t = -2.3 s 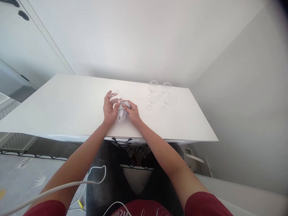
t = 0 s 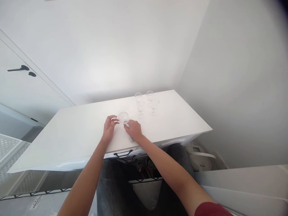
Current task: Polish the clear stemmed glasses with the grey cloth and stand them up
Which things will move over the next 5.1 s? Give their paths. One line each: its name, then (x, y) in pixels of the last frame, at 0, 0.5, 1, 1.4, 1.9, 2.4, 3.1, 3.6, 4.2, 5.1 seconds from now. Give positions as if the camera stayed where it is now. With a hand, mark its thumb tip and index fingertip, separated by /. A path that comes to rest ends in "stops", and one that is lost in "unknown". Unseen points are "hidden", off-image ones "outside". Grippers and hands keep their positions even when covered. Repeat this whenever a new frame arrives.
grey cloth: (127, 125) (159, 127) (157, 128) (179, 125) (175, 124) (175, 126) (176, 125) (171, 124) (169, 125) (157, 124)
clear stemmed glass: (124, 119) (159, 114) (158, 116) (158, 115) (158, 115) (158, 115) (158, 115) (158, 115) (158, 115) (147, 112)
clear stemmed glass: (139, 98) (139, 98) (139, 98) (139, 98) (139, 98) (139, 98) (139, 98) (139, 98) (139, 98) (133, 100)
clear stemmed glass: (140, 109) (140, 109) (140, 109) (140, 109) (140, 109) (140, 109) (140, 109) (140, 109) (140, 109) (134, 107)
clear stemmed glass: (152, 106) (152, 106) (152, 106) (152, 106) (152, 106) (152, 106) (152, 106) (152, 106) (152, 106) (146, 103)
left hand: (113, 122)/(116, 119) (121, 126)/(112, 132) (122, 123)/(114, 130) (119, 120)/(119, 128) (125, 125)/(122, 118) (125, 127)/(122, 120) (126, 127)/(123, 120) (127, 125)/(124, 118) (138, 118)/(137, 112) (137, 113)/(138, 109)
right hand: (125, 125)/(126, 128) (156, 120)/(159, 125) (154, 121)/(155, 123) (177, 118)/(175, 117) (175, 117)/(174, 112) (175, 119)/(174, 113) (170, 119)/(171, 114) (164, 124)/(162, 118) (159, 124)/(157, 117) (144, 120)/(141, 114)

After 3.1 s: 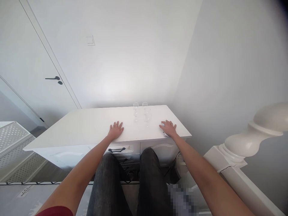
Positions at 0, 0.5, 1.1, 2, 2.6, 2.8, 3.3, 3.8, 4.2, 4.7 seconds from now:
grey cloth: (165, 132) (161, 130) (159, 131) (149, 129) (115, 130) (113, 129) (115, 130) (144, 129) (148, 126) (146, 127)
clear stemmed glass: (148, 118) (148, 118) (148, 118) (141, 116) (104, 118) (102, 118) stops
clear stemmed glass: (136, 107) (136, 107) (136, 107) (132, 108) (93, 114) stops
clear stemmed glass: (136, 115) (136, 115) (136, 115) (132, 113) (91, 120) (91, 119) (91, 118) (92, 120) stops
clear stemmed glass: (146, 112) (146, 112) (146, 112) (141, 111) (105, 113) (103, 112) stops
left hand: (123, 128)/(122, 123) (124, 127)/(123, 122) (134, 123)/(134, 118) (134, 118)/(135, 116) (96, 126)/(99, 122) (96, 126)/(99, 122) (96, 126)/(98, 121) (95, 129)/(96, 123) (94, 128)/(94, 124) (94, 128)/(94, 128)
right hand: (160, 126)/(162, 123) (155, 129)/(154, 125) (151, 129)/(150, 124) (138, 124)/(137, 120) (103, 126)/(104, 123) (100, 126)/(101, 123) (103, 128)/(104, 123) (135, 125)/(132, 124) (145, 120)/(144, 117) (141, 120)/(140, 116)

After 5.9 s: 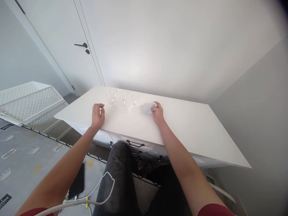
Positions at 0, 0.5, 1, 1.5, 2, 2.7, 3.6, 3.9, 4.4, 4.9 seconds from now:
grey cloth: (148, 108) (153, 101) (158, 103) (163, 101) (159, 102) (162, 103) (158, 102) (159, 103) (166, 102) (163, 102)
clear stemmed glass: (135, 101) (135, 101) (142, 98) (153, 99) (152, 99) (154, 100) (154, 101) (154, 101) (161, 100) (158, 101)
left hand: (102, 109)/(105, 107) (138, 110)/(133, 109) (146, 97)/(140, 94) (157, 103)/(157, 94) (155, 99)/(156, 97) (157, 102)/(157, 97) (157, 104)/(157, 99) (158, 106)/(157, 99) (158, 103)/(158, 99) (155, 98)/(152, 102)
right hand: (152, 106)/(154, 104) (155, 104)/(158, 102) (165, 99)/(163, 98) (168, 97)/(165, 97) (158, 102)/(160, 100) (164, 100)/(165, 100) (155, 107)/(159, 97) (161, 102)/(161, 96) (166, 98)/(167, 97) (164, 99)/(164, 97)

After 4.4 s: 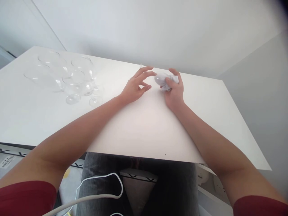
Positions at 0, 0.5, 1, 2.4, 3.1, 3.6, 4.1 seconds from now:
grey cloth: (166, 81) (163, 82) (164, 81) (163, 82) (160, 82) (166, 82) (166, 81)
clear stemmed glass: (158, 79) (154, 81) (155, 80) (154, 82) (151, 82) (157, 82) (158, 81)
left hand: (154, 86)/(154, 76) (149, 75)/(142, 83) (144, 76)/(139, 82) (143, 73)/(137, 81) (142, 73)/(138, 81) (150, 84)/(148, 81) (151, 87)/(148, 87)
right hand: (169, 74)/(169, 70) (167, 77)/(164, 72) (172, 75)/(167, 72) (163, 78)/(165, 74) (154, 87)/(160, 75) (164, 78)/(166, 74) (165, 77)/(167, 73)

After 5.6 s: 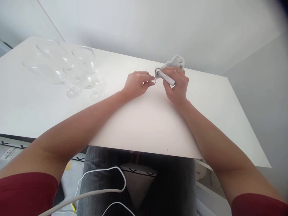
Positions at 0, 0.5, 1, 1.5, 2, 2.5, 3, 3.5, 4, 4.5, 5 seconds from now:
grey cloth: (171, 68) (169, 71) (165, 74) (162, 78) (162, 67) (174, 63) (164, 75) (165, 68) (164, 60) (174, 62) (165, 72)
clear stemmed glass: (162, 78) (163, 80) (161, 76) (156, 66) (155, 61) (159, 72) (163, 81) (161, 74) (154, 60) (157, 70) (162, 81)
left hand: (152, 83)/(153, 84) (152, 82)/(155, 83) (157, 76)/(153, 78) (151, 71)/(147, 76) (150, 70)/(145, 75) (152, 78)/(149, 84) (156, 83)/(154, 85) (158, 74)/(151, 77) (153, 67)/(145, 75) (155, 76)/(145, 81) (156, 82)/(153, 85)
right hand: (159, 80)/(160, 76) (173, 71)/(168, 75) (178, 66)/(167, 69) (172, 70)/(169, 71) (159, 81)/(154, 76) (155, 82)/(153, 77) (172, 74)/(163, 73) (181, 70)/(165, 63) (167, 78)/(164, 56) (158, 79)/(154, 71) (175, 72)/(165, 71)

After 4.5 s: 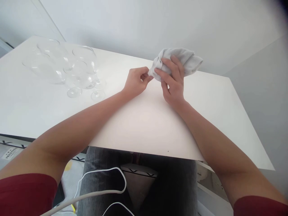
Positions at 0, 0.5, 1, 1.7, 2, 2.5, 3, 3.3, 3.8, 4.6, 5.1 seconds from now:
grey cloth: (176, 62) (167, 73) (169, 67) (164, 67) (161, 67) (158, 74) (154, 87) (153, 88) (152, 85) stops
clear stemmed glass: (158, 70) (164, 81) (165, 75) (163, 69) (160, 65) (160, 62) (153, 69) (152, 69) (149, 67) stops
left hand: (156, 76)/(146, 81) (157, 82)/(154, 85) (159, 80)/(154, 81) (159, 78)/(152, 78) (160, 79)/(152, 74) (158, 80)/(147, 73) (156, 72)/(155, 67) (151, 64)/(156, 66) (153, 62)/(153, 63) (151, 65)/(152, 60) (150, 61)/(151, 59)
right hand: (159, 79)/(155, 71) (176, 72)/(166, 71) (182, 65)/(169, 67) (172, 72)/(160, 68) (166, 76)/(158, 69) (160, 79)/(154, 77) (159, 78)/(156, 85) (158, 78)/(156, 86) (150, 83)/(155, 86) (150, 83)/(153, 85) (149, 83)/(153, 85)

